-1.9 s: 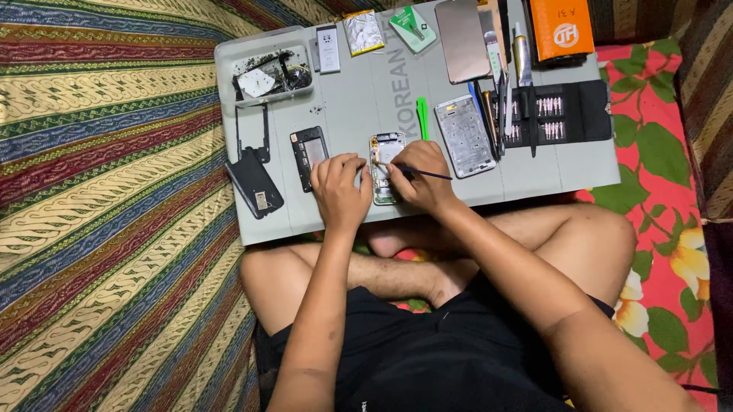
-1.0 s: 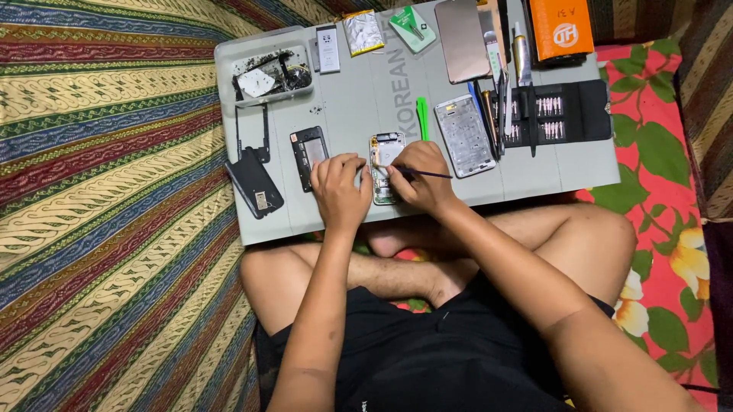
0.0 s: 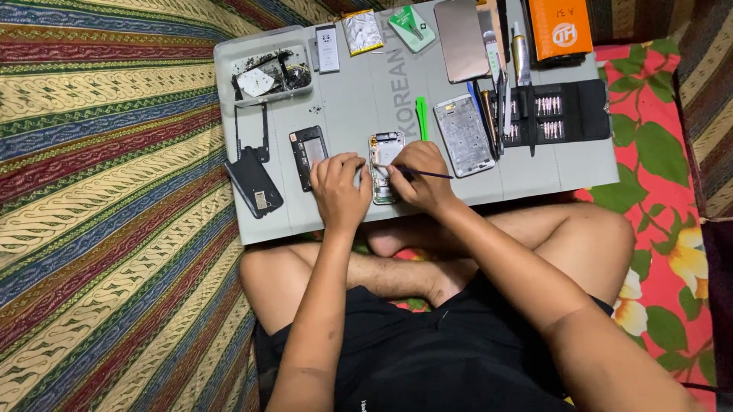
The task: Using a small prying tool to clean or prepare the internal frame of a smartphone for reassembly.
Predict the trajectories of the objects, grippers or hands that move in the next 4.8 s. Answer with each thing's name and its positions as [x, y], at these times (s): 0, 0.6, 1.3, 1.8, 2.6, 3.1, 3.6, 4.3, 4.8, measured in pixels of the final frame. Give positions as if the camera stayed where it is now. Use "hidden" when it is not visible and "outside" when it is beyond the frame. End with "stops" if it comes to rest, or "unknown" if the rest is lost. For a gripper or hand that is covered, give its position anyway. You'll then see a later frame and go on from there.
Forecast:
thin dark-handled brush: [412, 172] [413, 171] [412, 172] [412, 170] [416, 173] [416, 176] [421, 183] stops

